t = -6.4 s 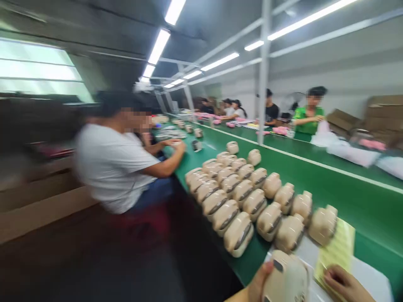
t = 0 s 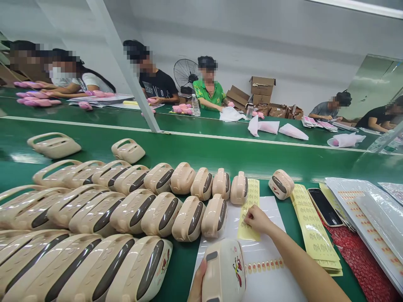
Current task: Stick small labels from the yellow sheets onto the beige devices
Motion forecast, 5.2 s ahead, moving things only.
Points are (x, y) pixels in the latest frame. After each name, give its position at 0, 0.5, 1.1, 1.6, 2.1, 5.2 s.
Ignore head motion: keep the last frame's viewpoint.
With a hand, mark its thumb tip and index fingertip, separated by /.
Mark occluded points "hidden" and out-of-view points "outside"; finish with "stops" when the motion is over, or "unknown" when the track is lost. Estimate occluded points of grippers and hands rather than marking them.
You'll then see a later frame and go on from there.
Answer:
beige device with handle: (224, 271) (234, 258) (236, 261) (236, 261) (235, 262) hidden
beige device with handle: (128, 151) (128, 151) (128, 151) (128, 151) (128, 151) (187, 128)
left hand: (205, 253)/(230, 245) (225, 235)/(229, 229) (229, 235)/(230, 227) (228, 236)/(230, 227) (225, 238)/(228, 229) (183, 134)/(187, 136)
right hand: (246, 221)/(248, 221) (243, 234)/(249, 233) (237, 250)/(244, 249) (237, 248)/(244, 247) (244, 231)/(246, 234) (230, 214)/(231, 221)

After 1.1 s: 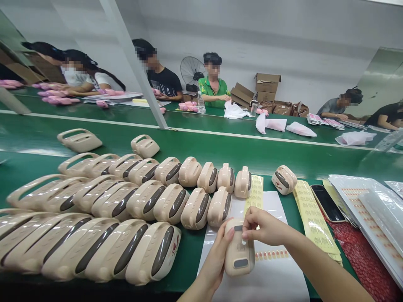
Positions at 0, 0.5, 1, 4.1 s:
beige device with handle: (145, 146) (145, 146) (145, 146) (194, 124)
left hand: (233, 225)/(234, 219) (232, 226)/(234, 219) (229, 228)/(232, 221) (190, 130)/(194, 132)
right hand: (240, 239)/(246, 238) (240, 237)/(247, 237) (247, 221)/(249, 224) (234, 208)/(234, 214)

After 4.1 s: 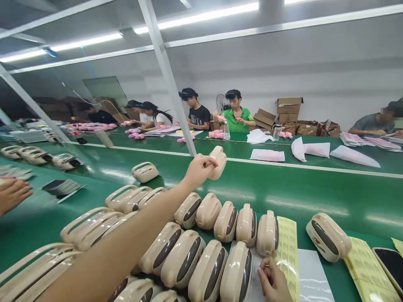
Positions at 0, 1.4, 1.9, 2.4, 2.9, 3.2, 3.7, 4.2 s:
beige device with handle: (217, 163) hidden outside outside outside outside outside outside
right hand: (258, 268)/(258, 275) (284, 286)/(286, 288) (287, 288)/(291, 293) (288, 293)/(290, 295) (286, 293)/(289, 295) (288, 291)/(293, 294) (287, 290)/(291, 292) (295, 294)/(298, 300)

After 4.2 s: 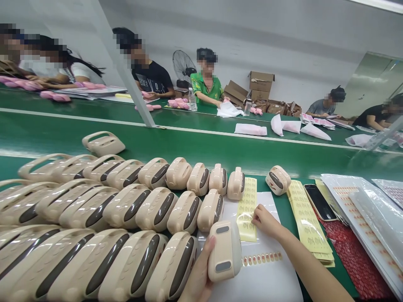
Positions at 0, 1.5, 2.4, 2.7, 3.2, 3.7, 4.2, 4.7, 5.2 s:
beige device with handle: (225, 250) (233, 253) (232, 253) (219, 263) (215, 279) (222, 284) (228, 265) (235, 256) (236, 254)
left hand: (216, 235)/(224, 230) (227, 234)/(229, 225) (224, 235)/(226, 224) (204, 246)/(218, 239) (187, 270)/(222, 253) (198, 266)/(228, 255) (209, 261)/(228, 244) (212, 254)/(229, 239) (217, 250)/(233, 237)
right hand: (253, 221)/(255, 222) (235, 242)/(242, 240) (236, 242)/(238, 246) (248, 214)/(250, 218) (251, 216)/(247, 210) (282, 263)/(273, 253) (280, 258)/(277, 259) (283, 261)/(280, 261) (252, 254)/(258, 245)

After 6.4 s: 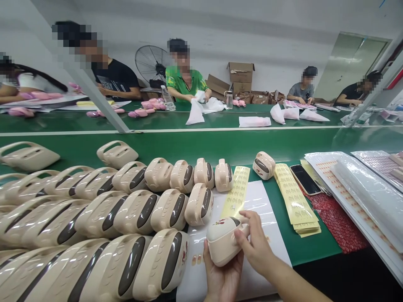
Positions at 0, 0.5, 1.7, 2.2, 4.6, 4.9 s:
beige device with handle: (264, 165) (264, 165) (264, 165) (264, 165) (265, 167) (248, 218)
beige device with handle: (225, 240) (225, 240) (243, 254) (241, 252) (278, 142) (278, 142)
left hand: (208, 242)/(220, 227) (204, 242)/(220, 225) (243, 271)/(236, 232) (241, 272)/(234, 232) unknown
right hand: (237, 232)/(239, 216) (269, 237)/(263, 233) (238, 242)/(243, 242) (242, 239)/(245, 239) (271, 160)/(270, 166) (255, 195)/(255, 207)

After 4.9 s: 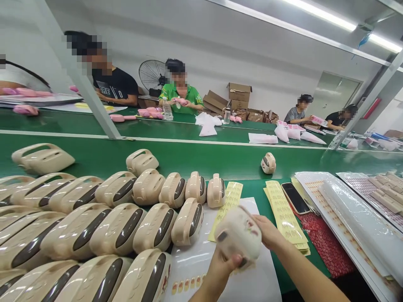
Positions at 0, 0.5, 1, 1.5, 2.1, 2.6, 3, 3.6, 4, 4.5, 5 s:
beige device with handle: (239, 237) (211, 245) (216, 245) (218, 245) (218, 246) (224, 249) (222, 252) (219, 252) (218, 252) (218, 253) (222, 253)
left hand: (232, 258)/(233, 222) (185, 254)/(199, 232) (189, 254)/(208, 238) (196, 249)/(216, 232) (202, 248)/(216, 232) (207, 250)/(223, 234) (203, 252)/(219, 238) (200, 256)/(216, 241) (200, 255)/(215, 241) (202, 251)/(216, 238) (208, 249)/(222, 238)
right hand: (247, 213)/(246, 226) (257, 268)/(250, 269) (256, 268)/(251, 267) (238, 247)/(243, 251) (233, 242)/(236, 251) (234, 250)/(238, 229) (249, 248)/(246, 233) (253, 265)/(247, 269) (254, 263)/(247, 263) (246, 268)/(230, 255) (247, 270)/(231, 255)

